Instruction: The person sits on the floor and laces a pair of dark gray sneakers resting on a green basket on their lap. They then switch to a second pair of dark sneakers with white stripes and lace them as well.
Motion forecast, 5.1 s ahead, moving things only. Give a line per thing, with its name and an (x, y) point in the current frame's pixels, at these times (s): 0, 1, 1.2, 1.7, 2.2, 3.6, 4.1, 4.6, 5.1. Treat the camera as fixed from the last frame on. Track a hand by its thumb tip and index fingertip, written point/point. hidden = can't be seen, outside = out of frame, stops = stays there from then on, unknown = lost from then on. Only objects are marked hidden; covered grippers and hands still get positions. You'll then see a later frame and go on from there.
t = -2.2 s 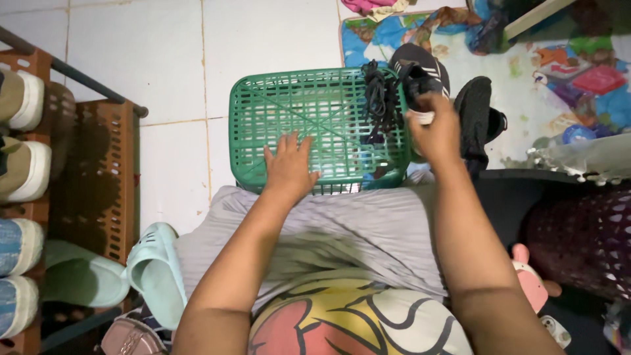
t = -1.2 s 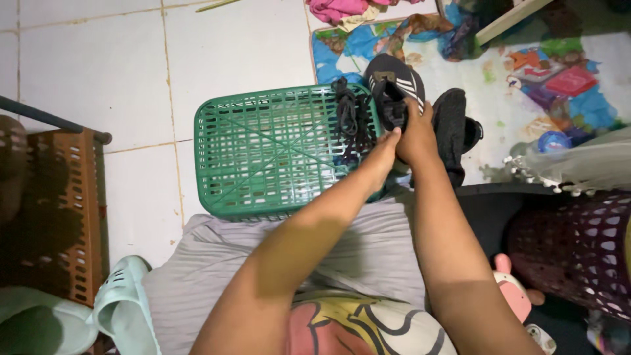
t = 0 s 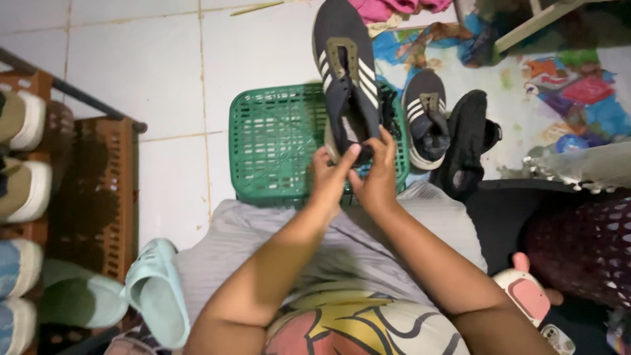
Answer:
dark gray sneaker with white stripes: (347, 79) (294, 139) (287, 133) (277, 143) (278, 149) (249, 140) stops
dark gray sneaker with white stripes: (426, 118) (426, 118) (426, 118) (426, 118) (426, 118) (412, 100) (328, 143) stops
left hand: (352, 149)/(330, 147) (245, 142)/(236, 140) (226, 111)/(214, 104) (287, 74)/(281, 65) (292, 76)/(271, 56) (411, 157)/(393, 95) (326, 95)/(327, 62) (308, 71)/(307, 66) (306, 77)/(305, 65)
right hand: (350, 169)/(368, 139) (345, 102)/(348, 89) (343, 121)/(347, 105) (307, 219)/(314, 198) (320, 219)/(312, 205) (464, 102)/(457, 94) (368, 108)/(356, 96) (342, 145)/(353, 121) (349, 142)/(354, 130)

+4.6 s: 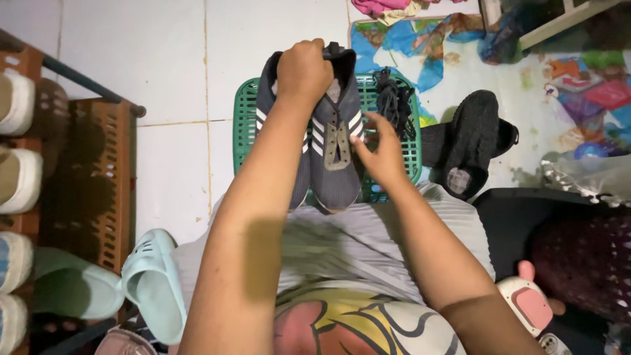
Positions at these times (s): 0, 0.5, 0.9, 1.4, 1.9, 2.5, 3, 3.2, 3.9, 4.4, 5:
black shoelace: (399, 113) (399, 113) (399, 116) (433, 105) (414, 139) (337, 149) (315, 167) (314, 173) (306, 176) (306, 151) (339, 138)
green plastic basket: (327, 136) (327, 136) (327, 136) (327, 136) (331, 137) (319, 146) stops
left hand: (320, 60)/(319, 53) (317, 65)/(316, 52) (328, 93)/(324, 52) (279, 122)/(266, 101) (254, 140)/(228, 133) (332, 147)/(326, 128) (328, 167)/(329, 153) (327, 174)/(329, 161) (312, 172)/(329, 157) (334, 176)/(317, 155) (317, 167)/(323, 158)
right hand: (353, 139)/(366, 114) (360, 136)/(366, 123) (405, 115)/(414, 113) (445, 101)/(449, 102) (440, 115)/(439, 118) (372, 130)/(371, 124) (343, 154)/(338, 153) (337, 169)/(339, 164) (361, 149)/(354, 145) (354, 149)/(354, 144) (416, 113)/(403, 118)

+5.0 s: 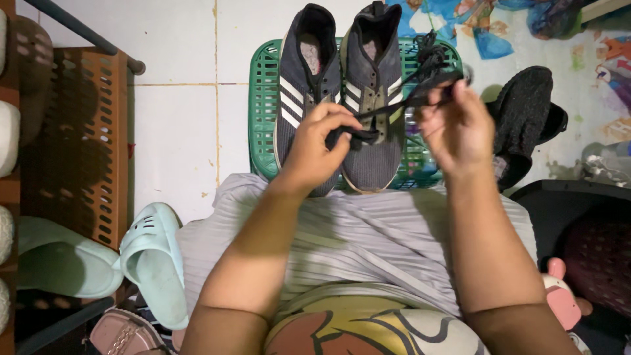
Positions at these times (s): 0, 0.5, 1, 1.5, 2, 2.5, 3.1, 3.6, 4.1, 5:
black shoelace: (409, 101) (484, 91) (397, 119) (375, 122) (372, 116) (342, 119) (353, 90) (348, 116) (293, 116) (322, 116)
left hand: (348, 137)/(356, 127) (325, 126)/(322, 119) (354, 132)/(350, 109) (333, 110)/(332, 107) (217, 74)/(196, 55) (290, 121)/(289, 122) (143, 92)/(143, 77) (129, 95)/(125, 91) (160, 80)/(155, 76) (150, 87)/(147, 82)
right hand: (464, 82)/(448, 87) (613, 79)/(579, 82) (463, 92)/(458, 92) (441, 97)/(444, 89) (547, 70)/(544, 67) (382, 130)/(387, 113) (524, 77)/(533, 73) (593, 82)/(590, 83) (353, 146)/(354, 118) (431, 110)/(432, 100)

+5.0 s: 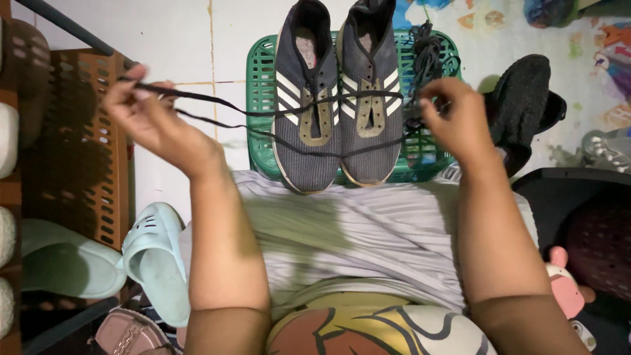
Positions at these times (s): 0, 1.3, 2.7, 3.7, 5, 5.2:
black shoelace: (315, 113) (360, 148) (344, 185) stops
left hand: (140, 88)/(136, 84) (297, 117)/(294, 109) (330, 128)/(323, 125) (324, 123)/(322, 119) (320, 132)/(322, 128) (323, 133)/(323, 126)
right hand: (426, 104)/(427, 94) (519, 50)/(517, 54) (346, 139)/(348, 132) (332, 129)/(337, 125) (336, 138)/(342, 135) (335, 139)/(341, 135)

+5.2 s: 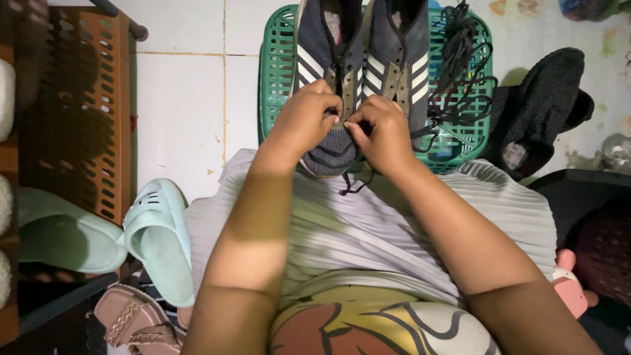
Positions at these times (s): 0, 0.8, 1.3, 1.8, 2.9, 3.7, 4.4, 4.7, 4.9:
black shoelace: (353, 173) (353, 170) (354, 170) (353, 170) (353, 151) (360, 143) (350, 157) (345, 157) (344, 157)
left hand: (337, 119)/(338, 112) (335, 120)/(334, 105) (333, 120)/(330, 118) (336, 121)/(331, 118) (334, 110)/(332, 103) (314, 91)/(299, 85) (317, 99)/(306, 99) stops
right hand: (349, 127)/(355, 123) (351, 124)/(342, 95) (351, 128)/(343, 104) (350, 127)/(351, 109) (349, 113)/(361, 84) (488, 48)/(493, 46) (337, 114)/(334, 105) (330, 112)/(331, 106) (329, 114)/(329, 106)

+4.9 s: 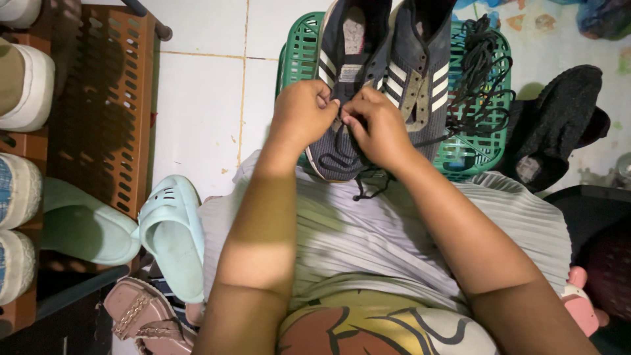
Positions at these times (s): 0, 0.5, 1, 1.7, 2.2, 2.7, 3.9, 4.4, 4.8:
black shoelace: (359, 163) (360, 164) (358, 164) (359, 164) (355, 155) (318, 121) (312, 101) (318, 105) (319, 104)
left hand: (337, 103)/(326, 103) (332, 116)/(333, 110) (300, 102)/(309, 97) (317, 109)/(314, 95) (275, 71)/(282, 71) (205, 45)/(194, 38) (258, 52)/(247, 55) (277, 62)/(268, 63) (265, 59)/(256, 63)
right hand: (346, 119)/(346, 112) (342, 122)/(344, 119) (358, 109)/(351, 106) (359, 107)/(350, 104) (361, 105)/(352, 103) (363, 107)/(350, 106) (359, 108)/(346, 104) (335, 139)/(342, 116) (345, 137)/(348, 115)

